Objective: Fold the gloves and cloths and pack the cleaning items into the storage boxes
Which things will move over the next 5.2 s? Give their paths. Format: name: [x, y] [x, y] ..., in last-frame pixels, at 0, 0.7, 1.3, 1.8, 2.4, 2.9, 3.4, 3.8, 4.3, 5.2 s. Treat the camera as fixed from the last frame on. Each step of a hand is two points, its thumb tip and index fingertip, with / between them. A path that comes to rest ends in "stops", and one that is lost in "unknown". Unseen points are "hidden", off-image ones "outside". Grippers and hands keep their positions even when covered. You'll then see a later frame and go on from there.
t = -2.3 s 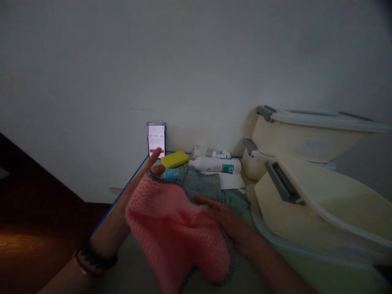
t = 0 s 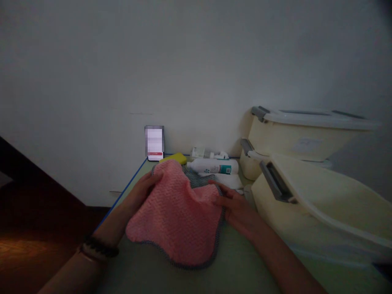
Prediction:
pink cloth with checkered trim: [179, 214] [180, 204] [190, 188] [184, 184] [194, 200] [194, 200] [199, 204] [192, 195] [204, 205] [202, 201]
left hand: [167, 175]/[171, 173] [166, 187]/[169, 174] [156, 170]/[159, 166] [143, 167]/[141, 174] [162, 175]/[161, 171] [168, 174]/[170, 183] [185, 203]/[193, 205] [174, 181]/[174, 170] [190, 205]/[194, 204] [178, 191]/[176, 188]
right hand: [212, 200]/[209, 182] [212, 205]/[205, 189] [226, 189]/[226, 193] [234, 183]/[233, 186] [232, 187]/[229, 185] [235, 188]/[223, 186] [206, 202]/[204, 180] [213, 193]/[215, 179] [205, 203]/[201, 198] [218, 198]/[219, 185]

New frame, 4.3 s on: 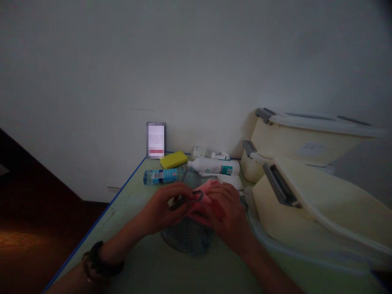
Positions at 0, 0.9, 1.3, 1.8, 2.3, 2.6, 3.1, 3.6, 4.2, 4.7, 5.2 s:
pink cloth with checkered trim: [205, 204] [203, 201] [204, 198] [195, 158] [205, 159] [206, 160] [204, 168] [196, 162] [197, 162] [204, 172] [212, 176]
left hand: [191, 204]/[194, 203] [179, 189]/[177, 186] [179, 175]/[172, 172] [178, 129]/[171, 122] [182, 130]/[177, 128] [190, 125]/[185, 126] [184, 142]/[177, 138] [177, 132]/[184, 130] [185, 130]/[183, 129] [209, 143]/[199, 135] [213, 151]/[210, 144]
right hand: [206, 202]/[202, 197] [219, 198]/[222, 185] [218, 189]/[216, 185] [225, 126]/[226, 134] [235, 131]/[236, 135] [243, 126]/[243, 136] [237, 137]/[236, 140] [239, 137]/[228, 131] [229, 141]/[229, 124] [226, 144]/[227, 129] [229, 138]/[231, 133]

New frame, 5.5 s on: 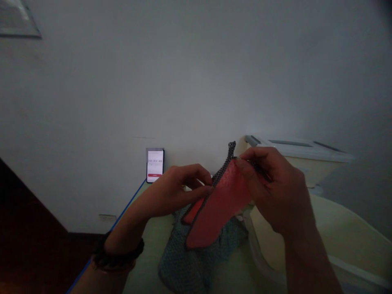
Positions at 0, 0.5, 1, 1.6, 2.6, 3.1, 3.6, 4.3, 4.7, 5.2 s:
pink cloth with checkered trim: [220, 203] [221, 197] [216, 211] [211, 217] [213, 217] [214, 221] [204, 213] [206, 199] [207, 204] [222, 198]
left hand: [213, 192]/[211, 189] [205, 193]/[204, 194] [206, 196]/[210, 179] [204, 182]/[202, 181] [194, 183]/[195, 175] [188, 188]/[194, 187] [187, 174]/[188, 176] [188, 164]/[189, 159] [193, 157]/[187, 150] [204, 193]/[202, 191]
right hand: [239, 162]/[240, 162] [250, 158]/[251, 157] [237, 164]/[236, 165] [224, 181]/[225, 166] [229, 182]/[228, 182] [222, 185]/[225, 183] [227, 182]/[231, 184] [230, 170]/[231, 155] [231, 160]/[226, 174] [246, 150]/[241, 162]

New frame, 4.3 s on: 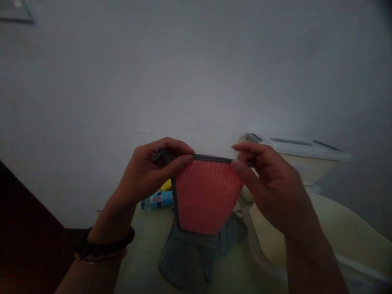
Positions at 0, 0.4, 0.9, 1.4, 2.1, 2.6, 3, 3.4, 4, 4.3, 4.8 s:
pink cloth with checkered trim: [207, 194] [208, 200] [223, 194] [231, 188] [233, 185] [226, 191] [219, 182] [222, 186] [220, 186] [223, 186] [215, 190]
left hand: [190, 160]/[191, 154] [195, 153]/[189, 146] [206, 188]/[204, 187] [204, 184]/[197, 173] [209, 180]/[203, 176] [204, 163]/[197, 161] [198, 155]/[192, 155] [201, 159]/[196, 161] [199, 157]/[193, 161] [203, 165]/[197, 165] [198, 159]/[191, 159]
right hand: [232, 166]/[233, 152] [233, 156]/[228, 170] [248, 146]/[243, 159] [263, 146]/[259, 162] [270, 145]/[258, 155] [252, 147]/[249, 165] [251, 148]/[248, 166] [252, 148]/[248, 162] [249, 149]/[243, 155] [249, 148]/[243, 158] [246, 151]/[243, 146]

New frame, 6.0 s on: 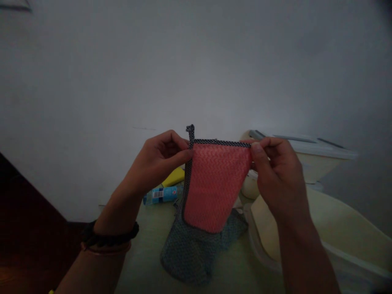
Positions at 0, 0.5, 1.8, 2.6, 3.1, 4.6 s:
pink cloth with checkered trim: [214, 183] [211, 181] [214, 185] [200, 179] [205, 176] [204, 166]
left hand: [194, 156]/[187, 153] [192, 158]/[185, 154] [194, 158]/[199, 148] [188, 145]/[193, 142] [191, 151]/[194, 151] [187, 155]/[184, 138]
right hand: [252, 145]/[256, 149] [246, 148]/[251, 151] [244, 148]/[248, 144] [250, 142]/[236, 146] [215, 158]/[212, 167] [229, 161]/[231, 145]

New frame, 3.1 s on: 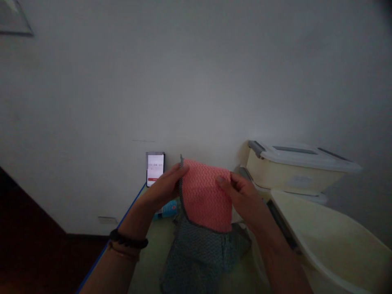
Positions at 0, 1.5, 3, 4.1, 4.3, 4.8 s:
pink cloth with checkered trim: [206, 196] [205, 190] [205, 226] [200, 207] [199, 205] [209, 206]
left hand: [191, 168]/[194, 168] [187, 177]/[184, 160] [198, 199]/[202, 194] [177, 191]/[180, 191] [175, 190]/[179, 189] [182, 195]/[180, 194]
right hand: [216, 177]/[213, 185] [230, 183]/[232, 164] [195, 200]/[204, 193] [217, 211]/[223, 204] [222, 202]/[220, 207] [227, 194]/[234, 195]

